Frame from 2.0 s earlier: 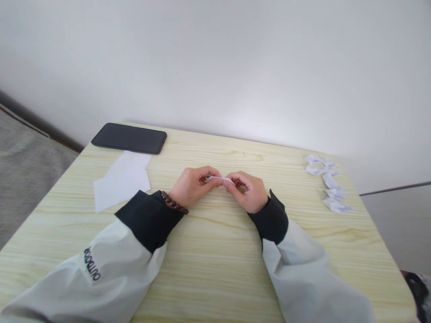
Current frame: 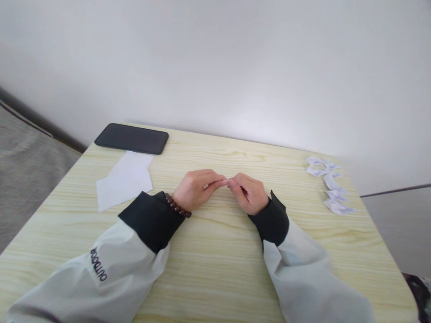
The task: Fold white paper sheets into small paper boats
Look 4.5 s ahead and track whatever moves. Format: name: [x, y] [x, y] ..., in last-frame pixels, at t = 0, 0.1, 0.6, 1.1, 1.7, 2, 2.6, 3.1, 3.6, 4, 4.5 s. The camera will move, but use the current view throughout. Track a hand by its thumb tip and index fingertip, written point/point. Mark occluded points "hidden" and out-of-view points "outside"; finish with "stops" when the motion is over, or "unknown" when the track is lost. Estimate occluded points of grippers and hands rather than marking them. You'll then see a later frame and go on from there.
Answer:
left hand: [227, 183]/[227, 184] [227, 184]/[227, 185] [228, 186]/[227, 193] [228, 188]/[227, 189] [229, 185]/[226, 188] [225, 182]/[226, 184] [222, 186]/[227, 187] [219, 182]/[231, 176] [223, 184]/[228, 179] [224, 183]/[225, 181] [223, 182]/[224, 181]
right hand: [231, 184]/[226, 190] [230, 184]/[227, 192] [231, 185]/[230, 191] [229, 188]/[231, 195] [234, 181]/[234, 197] [234, 181]/[232, 192] [231, 186]/[226, 187] [233, 181]/[229, 180] stops

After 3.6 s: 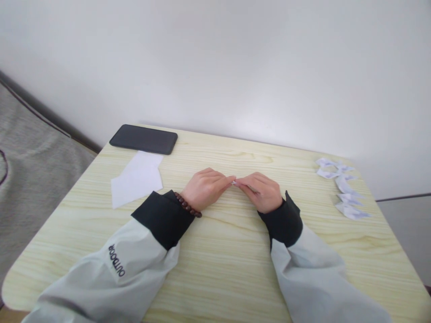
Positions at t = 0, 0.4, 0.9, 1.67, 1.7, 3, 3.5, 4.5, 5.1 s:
left hand: [231, 185]/[235, 180] [232, 184]/[233, 182] [231, 183]/[231, 182] [230, 186]/[230, 187] [230, 186]/[230, 187] [231, 191]/[239, 172] [229, 189]/[237, 173] [227, 183]/[232, 182] [229, 184]/[228, 184]

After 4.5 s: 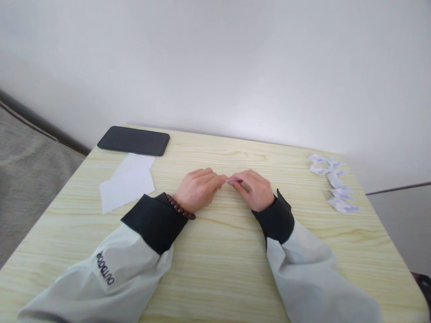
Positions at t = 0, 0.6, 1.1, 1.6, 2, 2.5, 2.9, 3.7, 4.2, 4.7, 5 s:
small folded white paper boat: [232, 180] [229, 181] [227, 180] [226, 180] [226, 182] stops
left hand: [222, 182]/[226, 181] [224, 183]/[223, 183] [224, 182]/[225, 184] [218, 178]/[221, 180] [221, 183]/[224, 182] [221, 185]/[226, 184] [222, 185]/[226, 182] [222, 187]/[223, 186] stops
right hand: [231, 183]/[228, 182] [229, 183]/[230, 185] [231, 182]/[231, 184] [234, 181]/[231, 183] [235, 184]/[230, 186] [232, 185]/[232, 189] [232, 186]/[227, 184] [228, 189]/[226, 189] [232, 187]/[229, 187] [232, 192]/[225, 191] [230, 192]/[224, 190]

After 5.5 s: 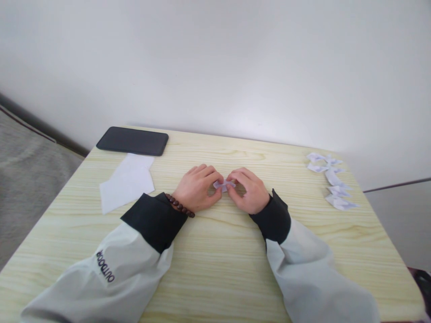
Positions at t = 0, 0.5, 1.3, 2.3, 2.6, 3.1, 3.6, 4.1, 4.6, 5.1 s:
small folded white paper boat: [224, 186] [224, 185] [224, 182] [223, 180] [223, 180] [224, 179] [226, 178] [233, 175] [287, 173] [312, 176]
left hand: [220, 187]/[221, 185] [221, 187]/[221, 185] [222, 184]/[222, 181] [213, 180]/[217, 181] [215, 180]/[218, 175] [214, 181]/[212, 177] [217, 177]/[215, 175] [220, 181]/[223, 163] [234, 186]/[237, 175] [234, 185]/[237, 174]
right hand: [229, 187]/[226, 184] [225, 188]/[225, 187] [226, 186]/[225, 181] [231, 181]/[225, 181] [233, 180]/[227, 180] [233, 181]/[231, 176] [236, 176]/[233, 177] [241, 174]/[239, 174] [300, 174]/[296, 175] [325, 180]/[323, 180]

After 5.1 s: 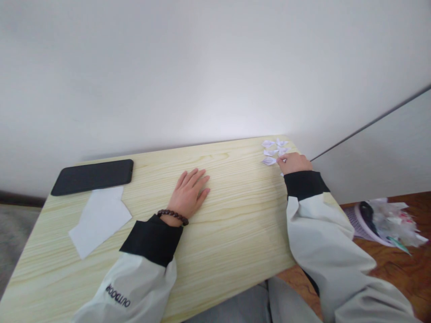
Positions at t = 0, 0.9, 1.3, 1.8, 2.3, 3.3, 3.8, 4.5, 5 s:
white paper sheet: [99, 225] [99, 225] [99, 225] [99, 225] [99, 225] [103, 228] [94, 224] [152, 198] [168, 199]
left hand: [208, 190]/[209, 179] [216, 192]/[217, 179] [215, 191]/[216, 180] [186, 205]/[184, 187] [184, 205]/[183, 187] [115, 227]/[86, 216] [97, 222]/[91, 215] [152, 193]/[150, 191] [168, 196]/[168, 199]
right hand: [279, 162]/[278, 161] [284, 160]/[283, 159] [267, 164]/[266, 163] [191, 206]/[195, 182] unknown

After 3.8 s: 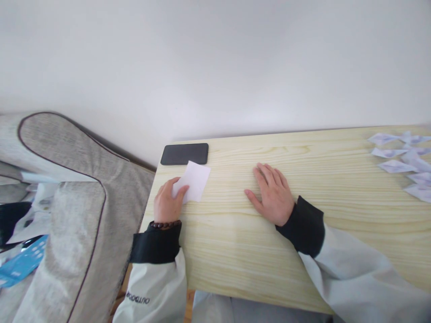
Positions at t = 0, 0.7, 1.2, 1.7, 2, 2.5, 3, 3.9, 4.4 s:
white paper sheet: [185, 187] [228, 175] [242, 180] [258, 163] [266, 170] [265, 172] [265, 174] stops
left hand: [186, 185]/[181, 179] [227, 172]/[223, 170] [240, 178]/[236, 180] [248, 166]/[245, 165] [258, 176]/[243, 178] [247, 164]/[250, 170] [256, 171]/[251, 169] [259, 172]/[254, 168] [257, 172]/[255, 170]
right hand: [248, 190]/[254, 169] [251, 189]/[254, 169] [256, 182]/[257, 186] [270, 165]/[273, 159] [269, 167]/[270, 166] [274, 173]/[260, 169] [274, 168]/[264, 168] [269, 170]/[266, 170] [268, 172]/[265, 170]

